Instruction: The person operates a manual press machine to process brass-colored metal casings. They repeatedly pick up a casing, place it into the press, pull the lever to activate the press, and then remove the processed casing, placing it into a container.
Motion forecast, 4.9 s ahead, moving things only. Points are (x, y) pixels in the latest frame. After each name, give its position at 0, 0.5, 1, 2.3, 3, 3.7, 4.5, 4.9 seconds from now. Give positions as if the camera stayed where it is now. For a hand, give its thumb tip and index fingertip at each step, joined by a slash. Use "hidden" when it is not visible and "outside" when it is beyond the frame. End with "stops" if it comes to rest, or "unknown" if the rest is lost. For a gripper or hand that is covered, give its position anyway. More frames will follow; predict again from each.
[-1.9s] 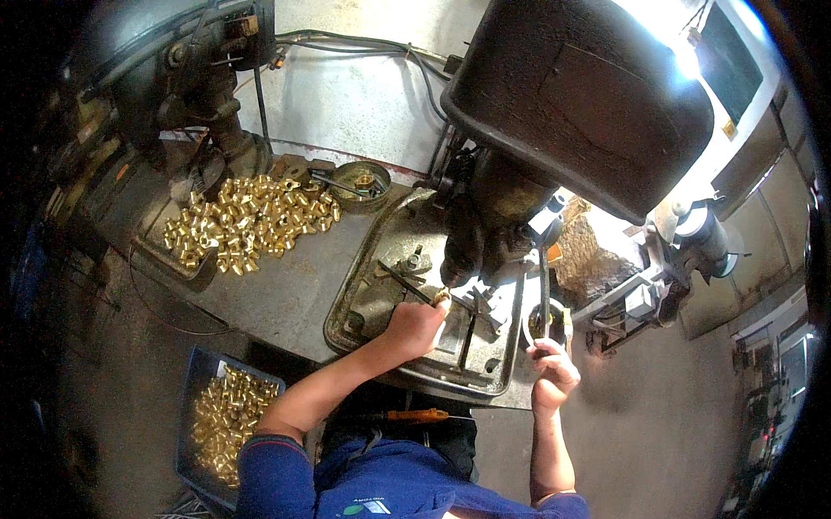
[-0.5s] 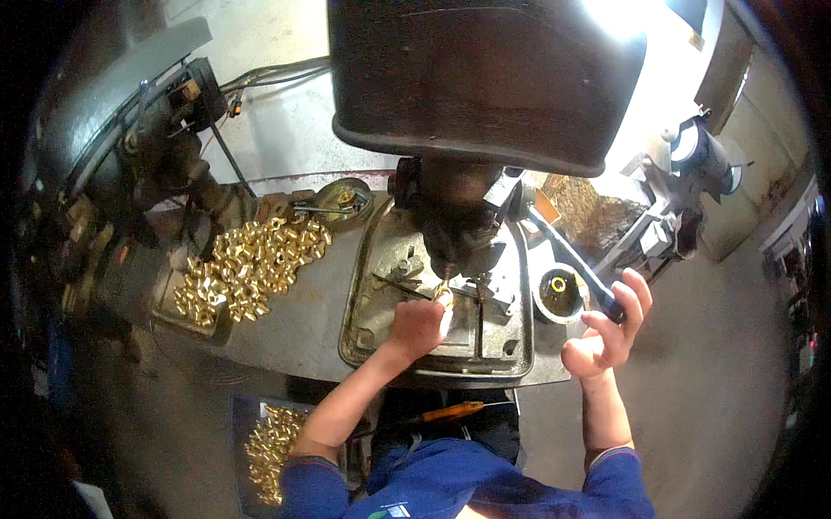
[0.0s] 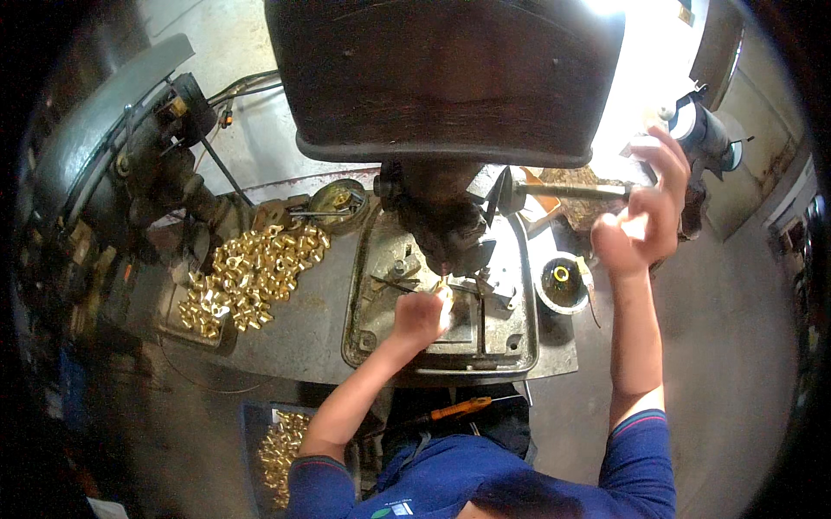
brass casing: (441, 287) (368, 367) hidden hidden hidden hidden hidden hidden
orange air blow gun: (461, 407) (461, 407) (461, 407) (407, 406) (407, 345) (405, 358) (475, 406) (492, 413)
metal press lever: (584, 191) (531, 168) (536, 146) (552, 133) (560, 129) (548, 142) (539, 146) (553, 145)
left hand: (448, 304)/(444, 300) (367, 370)/(365, 366) (304, 464)/(299, 455) (419, 420)/(412, 392) (406, 361)/(390, 347) (404, 377)/(388, 361) (461, 425)/(458, 410) (478, 434)/(475, 415)
right hand: (610, 204)/(634, 207) (573, 86)/(581, 82) (571, 88)/(562, 65) (572, 89)/(572, 84) (571, 88)/(568, 72) (573, 89)/(567, 73) (585, 79)/(586, 57) (609, 73)/(603, 56)

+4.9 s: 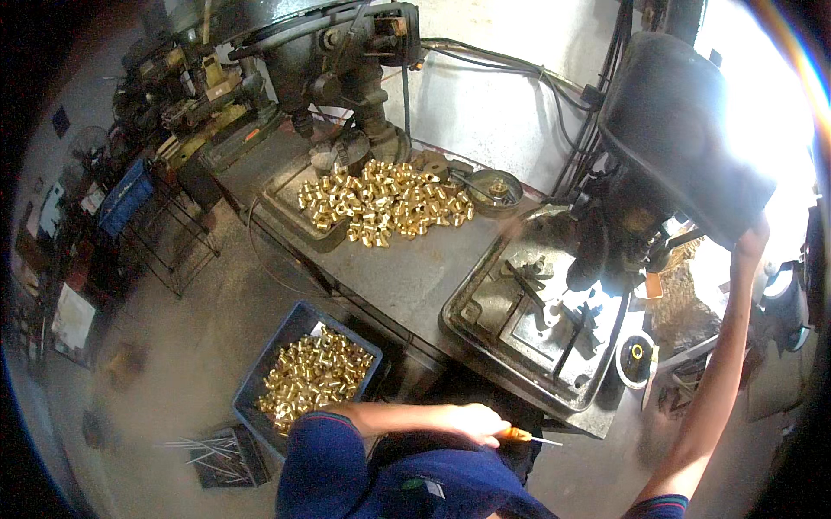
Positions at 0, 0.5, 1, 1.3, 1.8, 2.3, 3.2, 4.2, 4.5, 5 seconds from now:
brass casing: hidden hidden (398, 234) (448, 303) (504, 358) (518, 331) (542, 306) (551, 306) (547, 305) (544, 304)
orange air blow gun: (513, 435) (502, 409) stops
metal press lever: (688, 236) (682, 240) (683, 242) (686, 241) (692, 238) (692, 238) (692, 238) (679, 240) (691, 239) (682, 262)
left hand: (492, 446)/(498, 429) (401, 243)/(387, 247) (408, 242)/(396, 243) (435, 292)/(439, 300) (498, 339)/(507, 353) (516, 317)/(516, 323) (545, 313)/(537, 305) (554, 317)/(545, 309) (551, 316)/(545, 306) (544, 331)/(547, 314)
right hand: (741, 204)/(742, 190) (751, 218)/(747, 210) (750, 230)/(756, 215) (578, 379)/(581, 344) (508, 411)/(528, 355) (530, 438)/(539, 401) (539, 477)/(529, 454) (742, 233)/(745, 207) (748, 245)/(751, 218) (725, 346)/(714, 336)

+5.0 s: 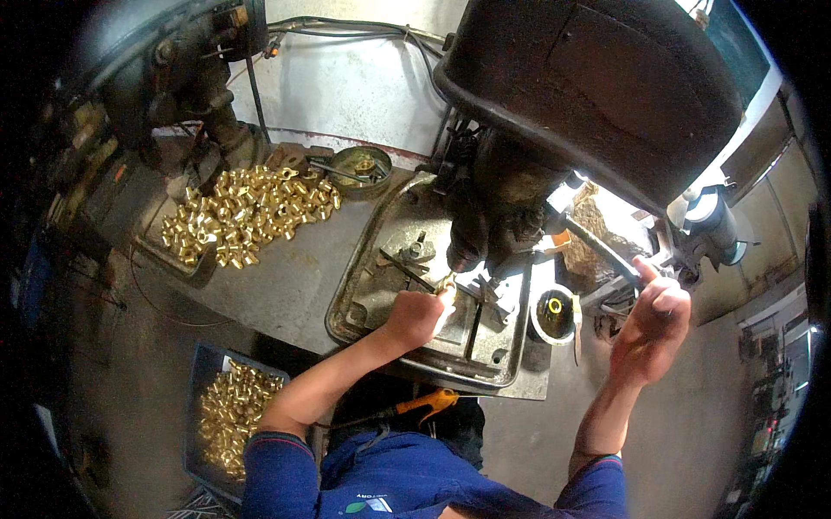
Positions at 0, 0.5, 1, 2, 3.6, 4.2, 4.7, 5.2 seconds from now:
brass casing: (445, 283) (445, 283) (445, 283) (445, 286) (445, 284) (410, 314) (379, 340) hidden
metal press lever: (604, 250) (590, 273) (575, 287) (552, 282) (593, 281) (638, 217) (630, 167) (620, 178)
left hand: (451, 312)/(451, 293) (453, 313)/(450, 296) (455, 316)/(446, 303) (454, 317)/(448, 300) (449, 318)/(439, 314) (456, 306)/(451, 302) (372, 343)/(368, 343) (235, 368)/(233, 368)
right hand: (671, 321)/(654, 308) (606, 333)/(616, 345) (583, 350)/(580, 359) (541, 352)/(540, 348) (580, 355)/(609, 339) (678, 219)/(705, 209) (677, 168)/(682, 157) (668, 156)/(677, 144)

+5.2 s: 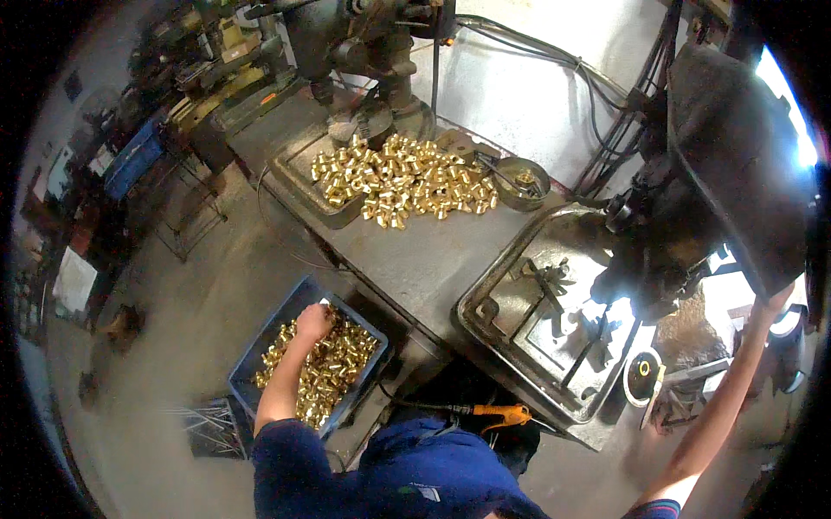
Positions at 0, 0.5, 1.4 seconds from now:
metal press lever: (731, 269) (720, 274) (700, 263)
left hand: (330, 315)/(327, 314) (441, 221)/(433, 215) (525, 341)/(540, 348)
right hand: (773, 260)/(783, 251) (768, 268)/(782, 256) (525, 409)/(559, 350)

